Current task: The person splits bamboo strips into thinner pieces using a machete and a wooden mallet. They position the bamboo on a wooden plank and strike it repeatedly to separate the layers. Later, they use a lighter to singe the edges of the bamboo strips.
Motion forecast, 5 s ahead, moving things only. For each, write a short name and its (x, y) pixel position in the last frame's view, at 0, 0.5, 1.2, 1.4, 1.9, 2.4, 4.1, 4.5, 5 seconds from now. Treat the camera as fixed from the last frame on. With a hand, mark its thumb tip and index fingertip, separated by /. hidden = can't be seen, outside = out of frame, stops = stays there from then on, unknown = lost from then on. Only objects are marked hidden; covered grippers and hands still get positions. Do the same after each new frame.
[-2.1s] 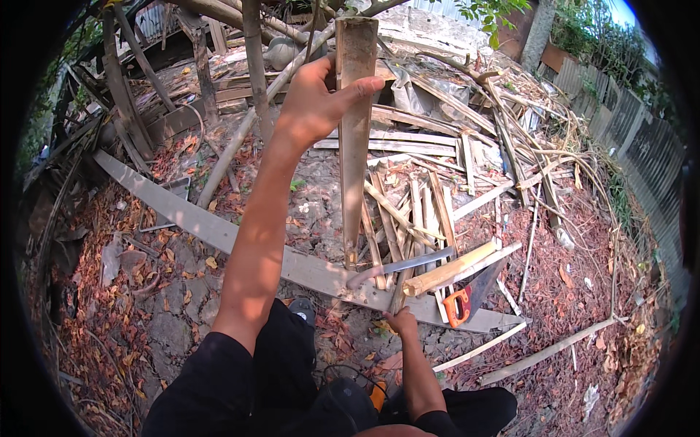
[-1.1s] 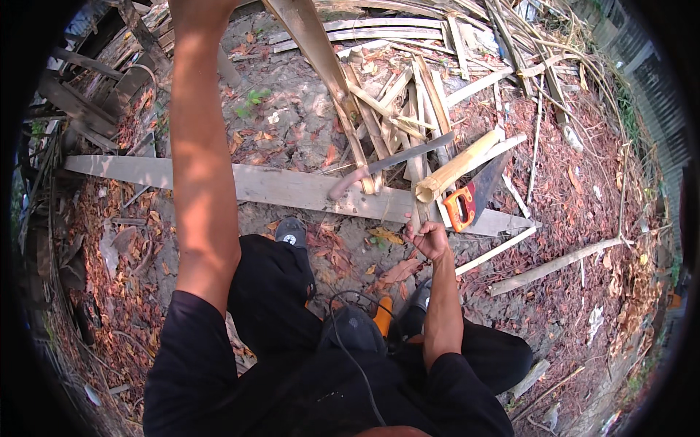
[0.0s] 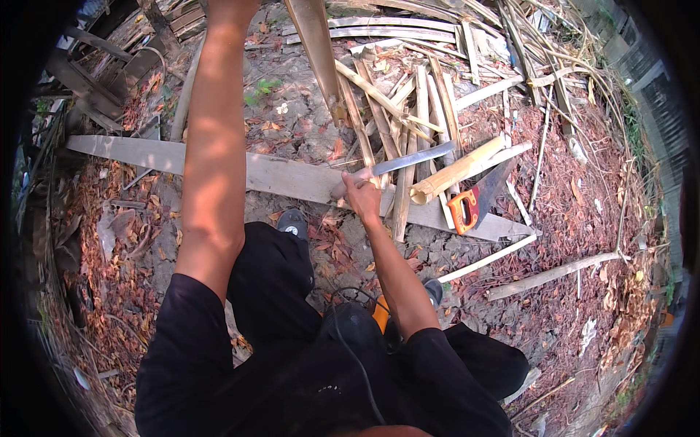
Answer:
machete: (396, 164) (405, 176) (455, 75) (404, 38) (392, 26) (406, 19) outside outside (204, 26)
thick yellow bamboo mallet: (458, 170) (458, 170) (458, 170) (458, 170) (458, 170) (458, 170) (502, 33) outside (521, 46)
long tan bamboo strip: (322, 55) (254, 72) (300, 44) (313, 46) (318, 55) (290, 42) stops
left hand: outside outside (348, 6)/(322, 2) (356, 6)/outside (370, 16)/(336, 9) outside/(321, 13) (201, 23)/(209, 9) (178, 35)/(187, 19) (189, 94)/(195, 82)
right hand: (344, 181)/(359, 189) (373, 196)/(370, 197) (461, 174)/(423, 183) (419, 126)/(410, 156) (389, 83)/(393, 110) (391, 74)/(383, 105) (523, 138)/(530, 126) (584, 56)/(585, 47) (549, 171)/(543, 135)

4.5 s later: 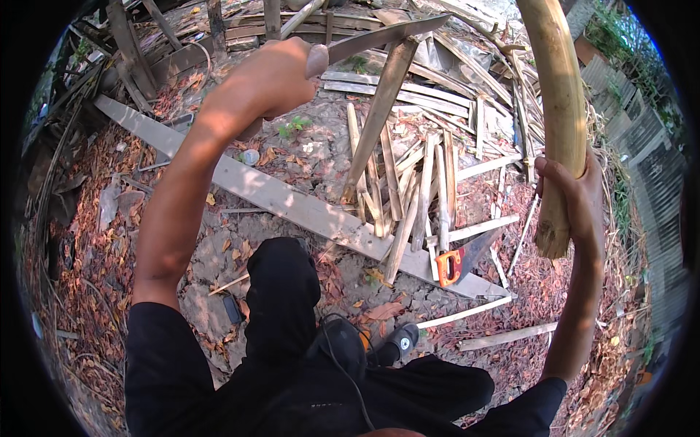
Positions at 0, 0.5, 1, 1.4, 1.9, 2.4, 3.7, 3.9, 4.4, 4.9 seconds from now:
machete: (350, 46) (335, 86) (330, 128) (337, 127) (334, 152) (325, 165) (334, 267) stops
thick yellow bamboo mallet: (561, 104) (510, 145) (455, 176) (443, 189) (557, 169) (496, 158) (409, 187) stops
long tan bamboo strip: (377, 118) (377, 118) (377, 118) (377, 118) (377, 118) (377, 118) (363, 111) (355, 121) (293, 129) (206, 78)
thin pale split bamboo strip: hidden hidden hidden hidden hidden hidden (376, 126) (384, 131) (454, 245) (538, 238)
left hand: (298, 74)/(301, 61) (286, 119)/(288, 111) (281, 153)/(283, 147) (293, 166)/(296, 162) (295, 177)/(297, 173) (291, 189)/(291, 191) (374, 55)/(366, 49) (382, 40)/(379, 32) (224, 18)/(230, 33) (86, 110)/(105, 101)
right hand: (542, 156)/(552, 146) (512, 226)/(515, 206) (462, 262)/(461, 251) (454, 258)/(456, 252) (483, 194)/(486, 183) (450, 198)/(454, 194) (396, 50)/(390, 59) (419, 74)/(405, 87) (559, 287)/(539, 281) (576, 352)/(575, 338)

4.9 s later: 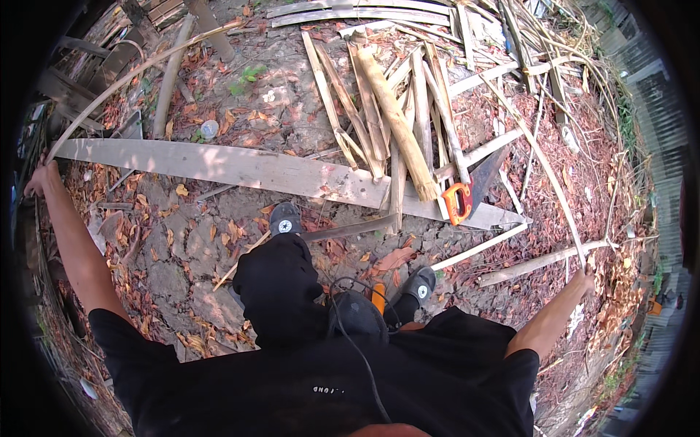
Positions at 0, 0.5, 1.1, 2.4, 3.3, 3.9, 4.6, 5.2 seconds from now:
machete: (334, 232) (334, 232) (334, 232) (334, 232) (334, 232) (334, 232) (353, 165) (432, 171)
long tan bamboo strip: (126, 79) (303, 72) (341, 153) stops
thin pale split bamboo strip: (544, 162) (439, 128) stops
dark brown bamboo strip: (369, 107) (369, 107) (366, 114) (329, 198) (324, 94) (296, 111) (290, 108) (318, 97)
left hand: (29, 185)/(42, 162) (240, 120)/(238, 124) (268, 200)/(266, 192) (323, 170)/(337, 135) (340, 22)/(334, 9) (282, 20)/(283, 8) (273, 33)/(269, 23) (324, 13)/(318, 5)
right hand: (591, 286)/(589, 271) (391, 156)/(394, 159) (385, 155)/(381, 163) (353, 151)/(340, 150) (345, 33)/(347, 12) (326, 247)/(328, 256) (363, 170)/(351, 176) (438, 183)/(436, 188)

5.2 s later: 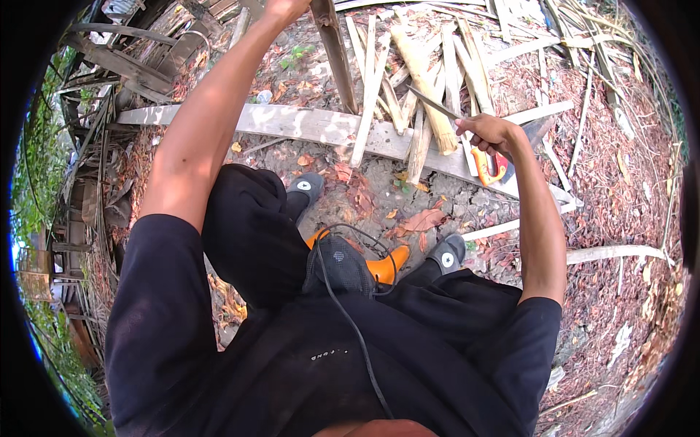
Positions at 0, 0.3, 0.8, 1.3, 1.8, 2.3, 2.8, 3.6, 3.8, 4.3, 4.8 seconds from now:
machete: (446, 111) (471, 163) (407, 128) (378, 121) outside (160, 4) (191, 40) (168, 15) (197, 24) (185, 31) (218, 29)
dark brown bamboo strip: (334, 52) (337, 60) (312, 49) (288, 38) (287, 43) (292, 42) (291, 57) (287, 40) (293, 42) stops
left hand: outside outside outside (299, 7)/(296, 2) (306, 27)/(296, 35) (313, 26)/(307, 33) (311, 30)/(306, 38) (305, 26)/(300, 35) (311, 28)/(306, 35) stops
right hand: (453, 123)/(458, 135) (452, 141)/(457, 164) (398, 110)/(404, 107) (390, 177)/(400, 174) (319, 112)/(330, 121) (274, 73)/(292, 107) (302, 75)/(292, 114) (272, 68)/(291, 109) (291, 86)/(305, 108) (334, 52)/(301, 90) (310, 82)/(314, 106)

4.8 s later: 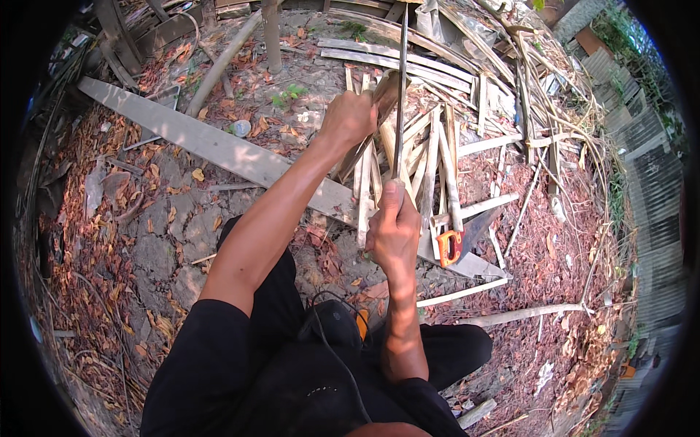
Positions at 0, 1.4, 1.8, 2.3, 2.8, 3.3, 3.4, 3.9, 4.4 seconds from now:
machete: (399, 131) (405, 122) (391, 132) (350, 84) (363, 67) (340, 66) (358, 68) (329, 83) (312, 93)
thick yellow bamboo mallet: (399, 169) (399, 169) (399, 169) (397, 161) (396, 166) (604, 125) (626, 154) (592, 157) (493, 125)
left hand: (375, 110)/(364, 109) (377, 107)/(364, 109) (379, 111)/(359, 114) (331, 99)/(314, 90) (307, 110)/(312, 89) (285, 100)/(294, 79) (269, 103)/(280, 78) (245, 120)/(261, 86) (239, 120)/(256, 96)
right hand: (395, 194)/(380, 210) (400, 191)/(383, 214) (378, 179)/(361, 194) (401, 199)/(411, 204) (400, 214)/(402, 216) (592, 139)/(588, 123) (619, 129)/(606, 115) (540, 227)/(535, 207) (483, 246)/(487, 221)

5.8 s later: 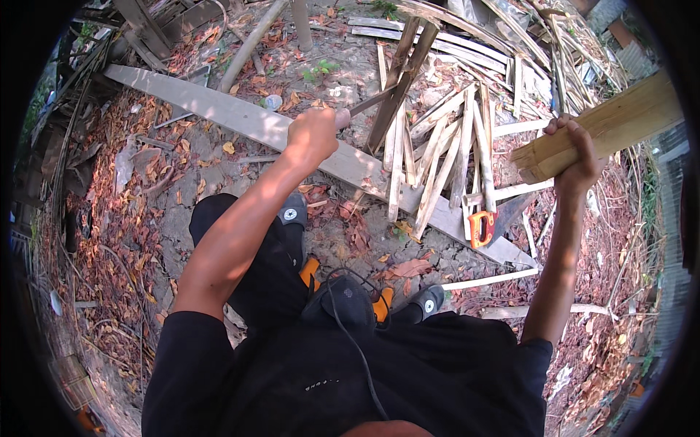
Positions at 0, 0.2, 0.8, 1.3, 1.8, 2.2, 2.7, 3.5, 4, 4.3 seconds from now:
machete: (366, 104) (356, 127) (358, 144) (359, 163) stops
thick yellow bamboo mallet: (602, 129) (436, 180) (419, 193) (444, 151) stops
thin pale split bamboo strip: (485, 158) (485, 158) (485, 158) (485, 158) (485, 158) (485, 158) (485, 158) (485, 158) (487, 146) (513, 120)
dark brown bamboo strip: (400, 87) (400, 87) (400, 87) (441, 104) (417, 101) (409, 106) (496, 183) (462, 118) stops
thin brown split bamboo strip: hidden (376, 78) (376, 78) (376, 78) (376, 78) (394, 91) (253, 109) (387, 95) (389, 81) (389, 81)
left hand: (324, 136)/(323, 128) (323, 153)/(322, 146) (337, 163)/(333, 159) (355, 176)/(351, 170) (374, 127)/(354, 118) (431, 3)/(415, 31) (157, 75)/(166, 76) (358, 142)/(350, 144) (403, 124)/(390, 118) (399, 114)/(387, 108)
right hand: (553, 136)/(545, 129) (447, 231)/(448, 227) (429, 229)/(433, 228) (489, 45)/(507, 54) (463, 30)/(452, 32) (457, 37)/(431, 54) (597, 236)/(585, 231) (426, 204)/(444, 201) (479, 197)/(494, 191) (492, 170)/(485, 174)

